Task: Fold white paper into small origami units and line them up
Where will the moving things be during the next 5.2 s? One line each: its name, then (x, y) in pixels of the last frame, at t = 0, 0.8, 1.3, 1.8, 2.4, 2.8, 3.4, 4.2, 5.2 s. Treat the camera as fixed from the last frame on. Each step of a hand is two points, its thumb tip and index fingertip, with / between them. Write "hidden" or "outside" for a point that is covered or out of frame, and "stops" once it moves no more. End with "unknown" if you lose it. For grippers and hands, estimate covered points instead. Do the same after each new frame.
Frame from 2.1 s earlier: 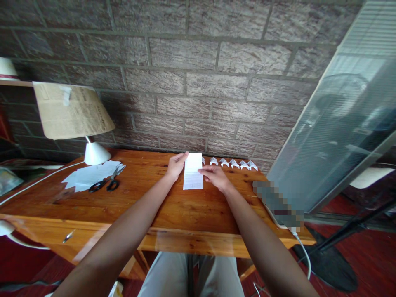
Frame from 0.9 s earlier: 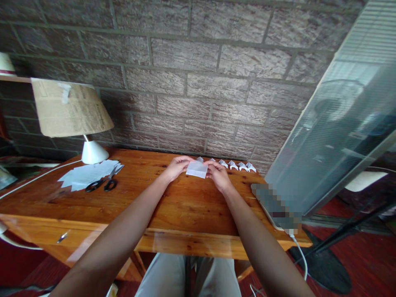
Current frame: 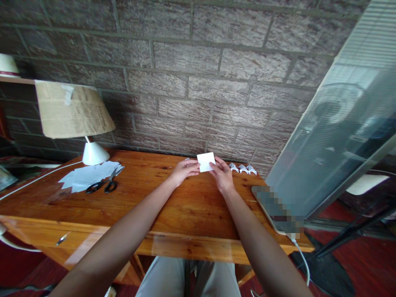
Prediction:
white paper sheet: (206, 162) (202, 165) (203, 165) (207, 166) (206, 182) (203, 176) (199, 176) (200, 173) (195, 175)
left hand: (201, 164)/(201, 162) (197, 160)/(198, 158) (196, 159)/(198, 157) (197, 160)/(196, 159) (201, 169)/(201, 169) (200, 167)/(201, 162) (197, 160)/(196, 159) (197, 163)/(198, 165) (195, 158)/(194, 159)
right hand: (211, 162)/(215, 158) (207, 163)/(206, 160) (207, 163)/(207, 161) unknown

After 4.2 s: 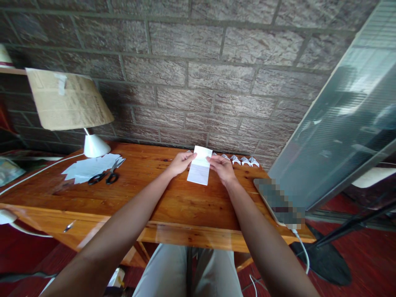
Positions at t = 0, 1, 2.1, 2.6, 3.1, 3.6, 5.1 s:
left hand: (198, 155)/(199, 157) (195, 150)/(195, 151) (192, 148)/(195, 151) (198, 156)/(198, 151) stops

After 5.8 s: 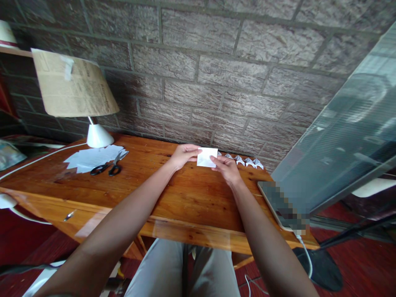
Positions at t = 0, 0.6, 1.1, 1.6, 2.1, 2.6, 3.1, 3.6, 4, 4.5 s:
white paper sheet: (207, 157) (206, 154) (205, 158) (203, 166) (204, 168) (206, 171) (205, 168) (209, 162) (211, 158) (213, 156)
left hand: (203, 151)/(202, 149) (200, 149)/(200, 147) (204, 153)/(203, 149) (206, 158)/(204, 157) (207, 159)/(206, 163) (209, 160)/(208, 165) (208, 158)/(207, 161) (206, 158)/(206, 160) (207, 159)/(207, 160) (206, 156)/(206, 160)
right hand: (211, 157)/(209, 158) (210, 157)/(208, 162) (209, 160)/(208, 164) (210, 160)/(208, 160) (210, 161)/(208, 162) (209, 161)/(208, 162) (213, 157)/(210, 156) (216, 155)/(215, 155) (216, 156)/(214, 158) (218, 154)/(218, 159)

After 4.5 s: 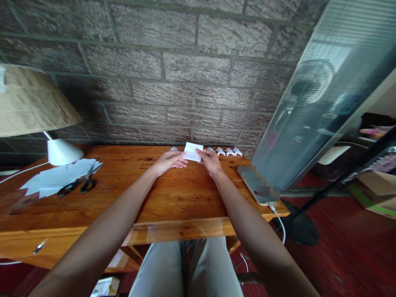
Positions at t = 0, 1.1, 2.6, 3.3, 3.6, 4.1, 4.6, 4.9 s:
white paper sheet: (192, 152) (188, 160) (192, 158) (187, 157) (187, 159) (185, 158) (184, 162) (185, 163)
left hand: (184, 153)/(186, 156) (184, 154)/(184, 148) (186, 157)/(187, 154) (181, 152)/(180, 150) (182, 151)/(181, 149) (181, 150)/(180, 150) (186, 154)/(185, 153) (185, 154)/(186, 153)
right hand: (196, 149)/(197, 154) (191, 153)/(191, 153) (195, 151)/(195, 151) (190, 154)/(191, 154) (192, 152)/(192, 151) (193, 150)/(191, 150) (191, 152)/(189, 153) (191, 152)/(190, 154)

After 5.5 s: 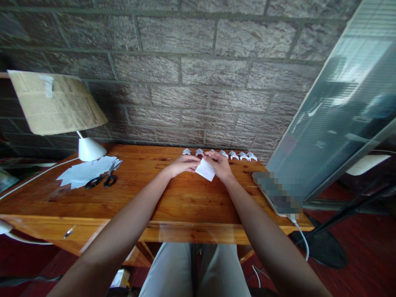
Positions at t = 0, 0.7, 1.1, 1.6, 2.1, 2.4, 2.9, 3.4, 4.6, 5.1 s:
white paper sheet: (205, 169) (202, 163) (203, 164) (204, 164) (201, 160) (201, 158) (198, 162) (194, 167) (199, 166) (200, 165)
left hand: (201, 163)/(202, 162) (197, 156)/(200, 151) (197, 156)/(200, 152) (198, 160)/(201, 152) (198, 157)/(198, 156) (197, 156)/(196, 154) (196, 159)/(197, 156) (194, 159)/(197, 155) (197, 159)/(198, 157) (196, 155)/(198, 158)
right hand: (204, 156)/(204, 154) (205, 155)/(203, 155) (204, 156)/(202, 156) (204, 155)/(203, 156) (218, 144)/(205, 151) (206, 154)/(205, 152) (202, 158)/(204, 153) (203, 161)/(203, 159) (205, 154)/(205, 153) (206, 154)/(206, 153)

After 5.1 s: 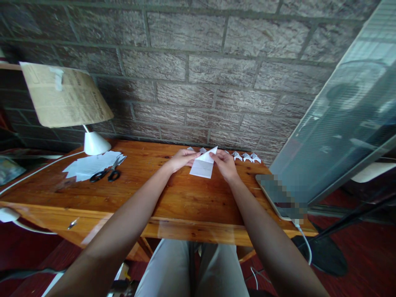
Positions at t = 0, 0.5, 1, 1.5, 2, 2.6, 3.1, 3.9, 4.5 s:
white paper sheet: (204, 164) (205, 164) (205, 164) (202, 173) (203, 172) (202, 171) (202, 170) stops
left hand: (200, 154)/(202, 157) (201, 157)/(203, 159) (203, 158)/(203, 161) (205, 158)/(204, 154) (202, 154)/(202, 152) (200, 151)/(201, 148) (200, 151)/(199, 148) (200, 149)/(200, 149) (202, 153)/(202, 154)
right hand: (210, 153)/(209, 153) (210, 153)/(210, 152) (211, 153)/(209, 152) (202, 160)/(203, 156) (203, 158)/(202, 158) stops

